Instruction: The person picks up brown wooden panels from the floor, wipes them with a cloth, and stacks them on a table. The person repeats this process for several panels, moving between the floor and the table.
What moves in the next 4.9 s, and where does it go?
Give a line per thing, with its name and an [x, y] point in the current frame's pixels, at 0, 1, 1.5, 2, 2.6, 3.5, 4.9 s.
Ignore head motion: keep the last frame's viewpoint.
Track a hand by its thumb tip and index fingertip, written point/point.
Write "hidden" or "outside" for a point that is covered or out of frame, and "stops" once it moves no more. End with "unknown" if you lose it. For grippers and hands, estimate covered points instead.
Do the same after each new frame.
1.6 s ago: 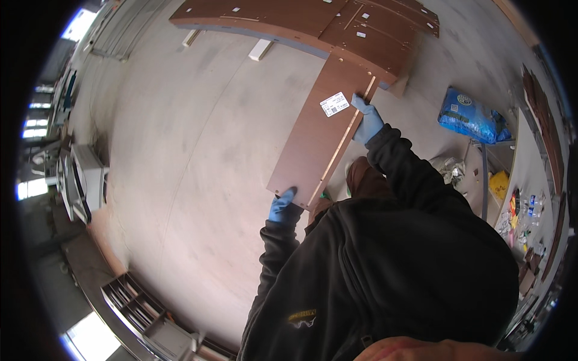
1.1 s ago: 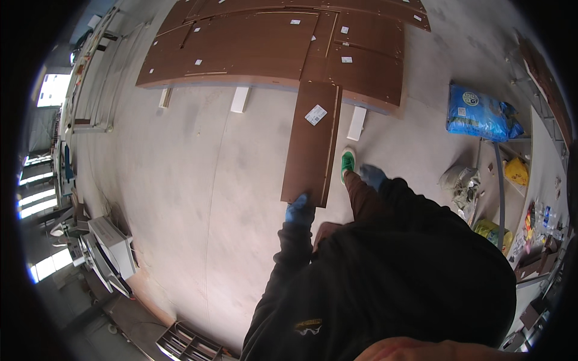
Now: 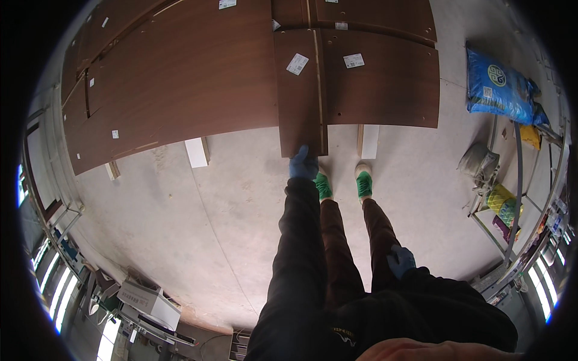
medium brown grooved panel: [301, 92] [297, 85] [301, 92] [372, 159] [495, 289] [503, 306] [532, 248]
left hand: [304, 147]/[298, 139] [301, 140]/[298, 132] [309, 153]/[310, 147] [328, 221]/[326, 218] [474, 312]/[485, 293] [509, 301]/[507, 297] [527, 258]/[522, 254]
right hand: [390, 257]/[394, 248] [395, 254]/[398, 247] [394, 254]/[398, 247] [398, 254]/[409, 242] [500, 279]/[513, 275] [494, 318]/[499, 308] [507, 271]/[505, 267]

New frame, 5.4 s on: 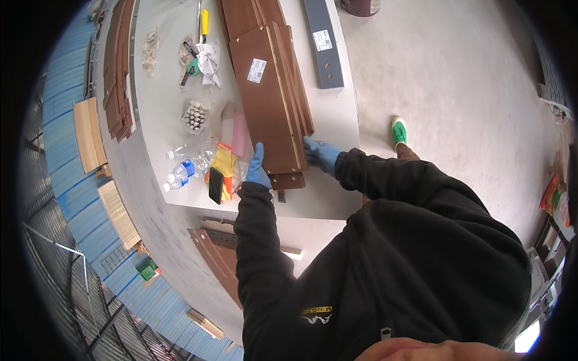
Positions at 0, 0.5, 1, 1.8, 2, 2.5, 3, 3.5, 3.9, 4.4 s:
medium brown grooved panel: [267, 101] [258, 100] [260, 98] [255, 98] [261, 97] [287, 89] [280, 91] [280, 90] [264, 116] [264, 116]
short brown drilled panel with central label: [298, 90] [294, 93] [301, 91] [309, 85] [335, 95] [367, 83] [366, 86] [346, 88] [299, 104] [278, 197]
short brown drilled panel with label near end: hidden hidden hidden [325, 73] [350, 79] [383, 62] [379, 62] [363, 67] [309, 81] [265, 177]
left hand: [260, 145]/[268, 139] [248, 148]/[255, 140] [248, 144]/[257, 139] [249, 138]/[259, 131] [257, 136]/[266, 130] [276, 122]/[281, 123] [272, 125]/[283, 126] [277, 131]/[276, 142] [269, 140]/[273, 124] [272, 210]/[269, 191]
right hand: [303, 136]/[296, 146] [310, 133]/[309, 138] [315, 135]/[318, 140] [333, 129]/[343, 129] [371, 136]/[365, 136] [400, 147]/[389, 142] [397, 144]/[384, 140] [384, 144]/[375, 137] [356, 170]/[358, 158] [337, 207]/[324, 191]

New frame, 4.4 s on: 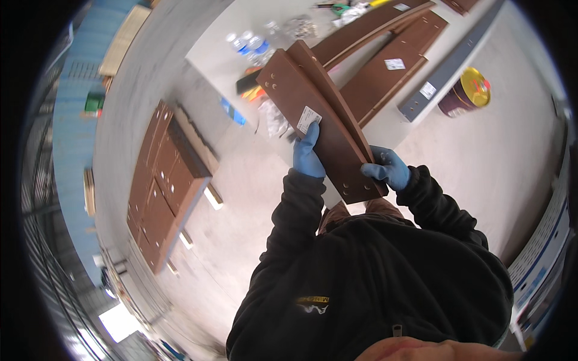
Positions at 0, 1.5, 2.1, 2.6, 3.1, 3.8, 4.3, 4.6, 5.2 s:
short brown drilled panel with central label: [316, 126] [184, 278] [172, 283] [153, 258] [161, 222] [171, 201] stops
short brown drilled panel with label near end: [336, 104] [170, 247] [154, 246] [152, 232] [173, 219] [180, 225] [180, 221] [181, 220] [162, 191]
left hand: [311, 126]/[318, 116] [180, 280]/[181, 272] [171, 284]/[172, 279] [152, 260]/[153, 255] [163, 221]/[164, 221] [171, 204]/[171, 202] [179, 215]/[175, 206] stops
right hand: [361, 168]/[353, 154] [177, 250]/[180, 250] [159, 250]/[162, 250] [155, 236]/[158, 237] [174, 227]/[176, 229] [177, 235]/[178, 237] [176, 231]/[178, 232] [177, 229]/[178, 230] [164, 196]/[166, 196]

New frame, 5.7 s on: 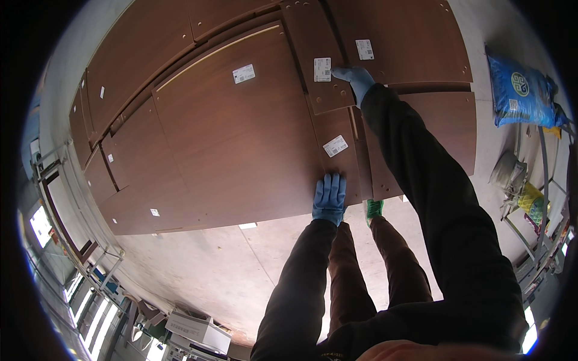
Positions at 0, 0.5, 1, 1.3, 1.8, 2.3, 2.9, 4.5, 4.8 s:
short brown drilled panel with label near end: [318, 54] [317, 63] [392, 194] [420, 246] [448, 288] [507, 301] [542, 278] [553, 258] [553, 258]
left hand: [344, 199]/[343, 177] [341, 195]/[342, 177] [344, 208]/[339, 176] [348, 232]/[345, 203] [448, 287]/[446, 283] [512, 301]/[507, 299] [552, 272]/[547, 269] [568, 230]/[569, 222] [568, 231]/[569, 225]
right hand: [332, 70]/[327, 70] [335, 80]/[329, 78] [411, 234]/[404, 226] [420, 279]/[414, 273] [441, 320]/[436, 310] [497, 326]/[496, 312] [535, 291]/[533, 286] [566, 238]/[566, 239] [567, 224]/[568, 221]

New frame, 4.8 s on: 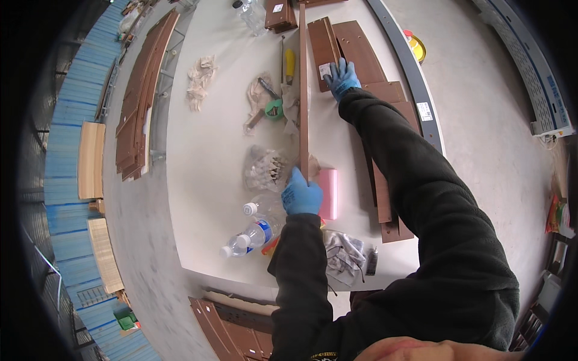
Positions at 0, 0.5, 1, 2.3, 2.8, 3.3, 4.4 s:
short brown drilled panel with label near end: [409, 122] [409, 122] [409, 122] [400, 159] [391, 169] [443, 155] [401, 143]
long brown grooved panel: [303, 95] [300, 99] [304, 98] [357, 146] [361, 145] [386, 133] [371, 132]
small brown grooved panel: [325, 52] [327, 45] [353, 46] [371, 50] [371, 50] hidden hidden
left hand: [309, 182]/[299, 172] [306, 183]/[298, 171] [307, 182]/[298, 168] [332, 165]/[337, 164] [334, 168]/[340, 168] [362, 149]/[365, 162] [367, 296]/[365, 282]
right hand: [333, 84]/[327, 73] [345, 59]/[341, 49] [373, 79]/[367, 67] [414, 173]/[430, 151] [416, 176]/[413, 177] [461, 169]/[454, 167] [406, 189]/[412, 170]

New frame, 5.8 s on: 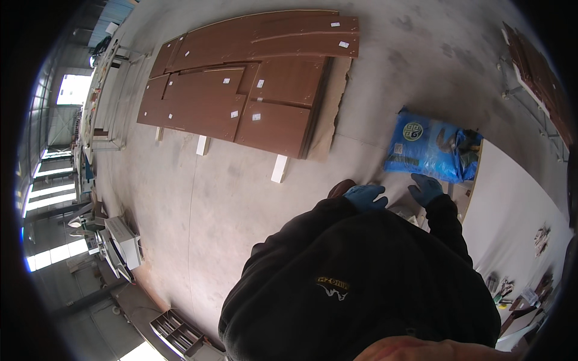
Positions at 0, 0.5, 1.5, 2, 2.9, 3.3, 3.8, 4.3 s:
long wide brown drilled panel: [303, 45] [303, 45] [303, 45] [303, 45] [303, 45] [304, 45] [294, 52] [288, 63]
left hand: [385, 199]/[381, 193] [384, 106]/[380, 101] [358, 63]/[357, 72] [341, 61]/[340, 69] [344, 68]/[345, 73] [341, 72]/[344, 76] [321, 76]/[328, 85] [306, 89]/[312, 97]
right hand: [411, 186]/[413, 175] [410, 123]/[412, 117] [395, 65]/[398, 67] [384, 64]/[386, 66] [371, 55]/[375, 54] [359, 55]/[367, 63] [355, 66]/[360, 74] [324, 70]/[332, 71]

